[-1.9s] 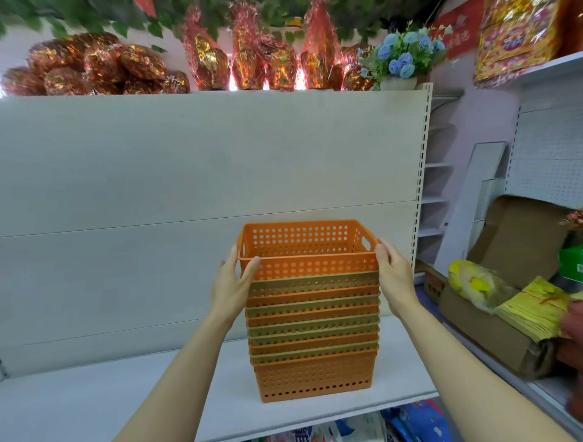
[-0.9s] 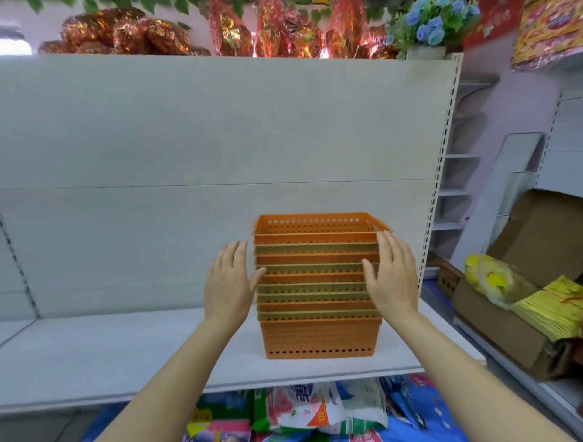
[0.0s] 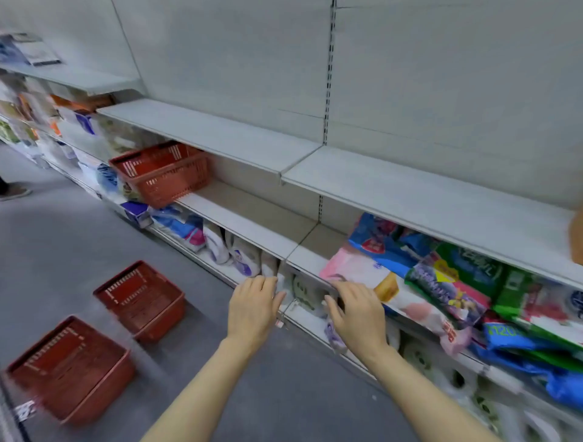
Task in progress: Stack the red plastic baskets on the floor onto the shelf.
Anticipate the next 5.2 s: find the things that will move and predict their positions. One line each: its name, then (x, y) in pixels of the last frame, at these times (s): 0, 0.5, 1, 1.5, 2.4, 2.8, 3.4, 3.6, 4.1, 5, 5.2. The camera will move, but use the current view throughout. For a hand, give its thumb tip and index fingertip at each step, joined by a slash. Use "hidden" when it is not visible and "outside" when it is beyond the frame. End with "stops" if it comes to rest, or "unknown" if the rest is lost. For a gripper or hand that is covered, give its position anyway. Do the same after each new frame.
red shopping basket with black handles: (141, 300) (141, 300) (141, 300) (141, 300) (156, 305) (160, 304) (144, 264) (137, 252) (118, 205) (296, 104) (359, 113)
left hand: (281, 291)/(272, 288) (175, 292)/(169, 292) (101, 289)/(97, 294) (100, 290)/(99, 294) (124, 304)/(121, 301) (121, 306)/(117, 296) (94, 270)/(89, 256) (83, 259)/(77, 242) (52, 209)/(42, 184) (225, 99)/(221, 67) (282, 99)/(284, 74)
right hand: (330, 295)/(333, 288) (206, 287)/(211, 281) (155, 286)/(160, 280) (135, 299)/(142, 298) (182, 312)/(194, 300) (187, 301)/(198, 293) (183, 263)/(193, 252) (181, 250)/(191, 238) (178, 214)/(189, 196) (411, 129)/(438, 102) (491, 134)/(525, 107)

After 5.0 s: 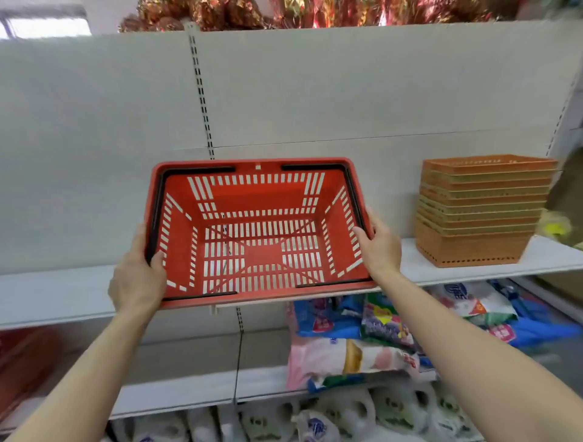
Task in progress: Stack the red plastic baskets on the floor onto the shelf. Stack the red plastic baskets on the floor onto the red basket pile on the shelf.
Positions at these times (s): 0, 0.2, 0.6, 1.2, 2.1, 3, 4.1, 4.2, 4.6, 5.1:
red shopping basket with black handles: (260, 234) (307, 227) (351, 238) (349, 242) (359, 230) (357, 236) stops
left hand: (158, 252)/(144, 222) (218, 232)/(210, 210) (280, 226)/(275, 210) (285, 219)/(278, 214) (326, 223)/(303, 218) (214, 354)/(210, 350) outside outside outside outside
right hand: (356, 226)/(361, 206) (394, 216)/(399, 197) (429, 213)/(428, 204) (423, 207)/(422, 203) (422, 205)/(427, 201) (282, 327)/(282, 315) outside outside outside outside

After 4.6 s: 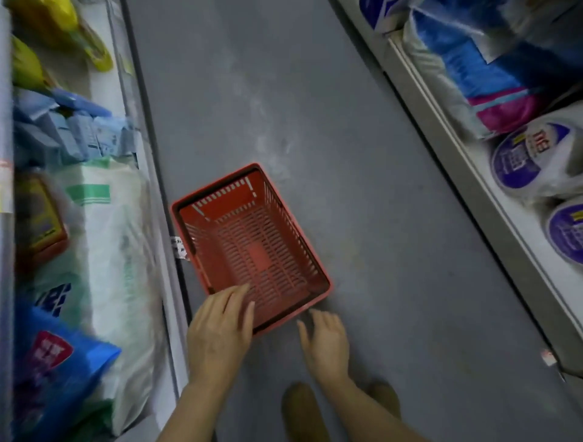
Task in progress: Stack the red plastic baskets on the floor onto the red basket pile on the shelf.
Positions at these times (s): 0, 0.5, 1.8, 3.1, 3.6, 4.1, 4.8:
red shopping basket with black handles: (252, 248) (260, 251) (409, 214) hidden hidden hidden hidden
left hand: (249, 300)/(245, 286) (256, 302)/(252, 291) (280, 200)/(265, 157) unknown
right hand: (299, 322)/(307, 320) (298, 306)/(315, 304) (533, 253)/(561, 226) unknown

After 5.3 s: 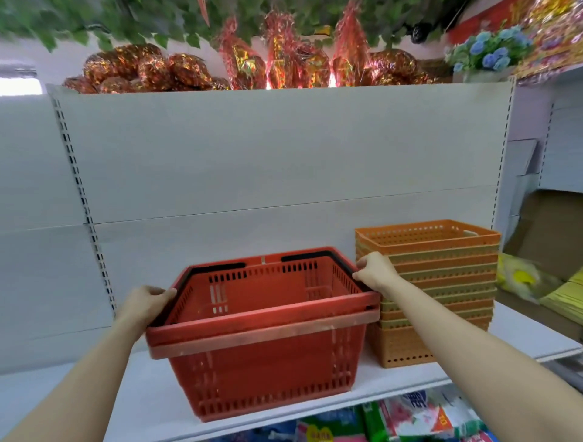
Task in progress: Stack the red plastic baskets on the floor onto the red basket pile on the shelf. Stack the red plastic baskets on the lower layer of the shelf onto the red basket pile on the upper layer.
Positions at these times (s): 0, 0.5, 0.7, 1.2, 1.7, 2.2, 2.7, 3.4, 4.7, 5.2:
red shopping basket with black handles: (264, 296) (265, 290) (267, 286) (281, 276) stops
left hand: (178, 290)/(173, 296) (203, 333)/(174, 304) (207, 328)/(180, 309) (142, 405)/(121, 375) outside outside outside outside outside unknown
right hand: (356, 276)/(356, 272) (344, 301)/(360, 276) (343, 298)/(358, 285) (276, 378)/(277, 352) outside outside outside outside outside outside

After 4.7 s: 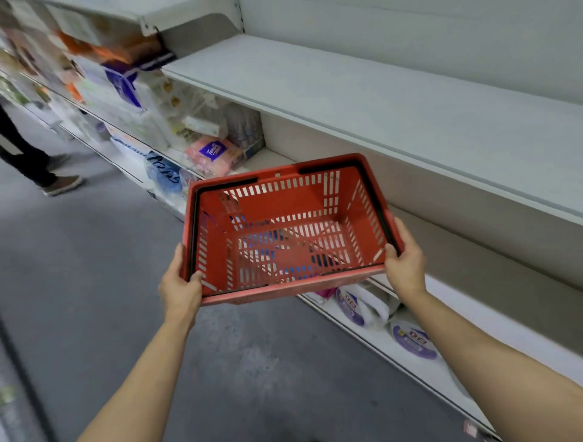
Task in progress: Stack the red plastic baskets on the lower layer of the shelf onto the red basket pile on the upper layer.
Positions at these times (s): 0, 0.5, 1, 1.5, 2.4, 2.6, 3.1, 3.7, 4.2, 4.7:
red shopping basket with black handles: (288, 231) (290, 272) (333, 359) hidden hidden hidden hidden hidden hidden hidden
left hand: (199, 273)/(181, 245) (148, 404)/(108, 355) unknown
right hand: (390, 249)/(388, 215) (503, 354)/(500, 291) outside unknown

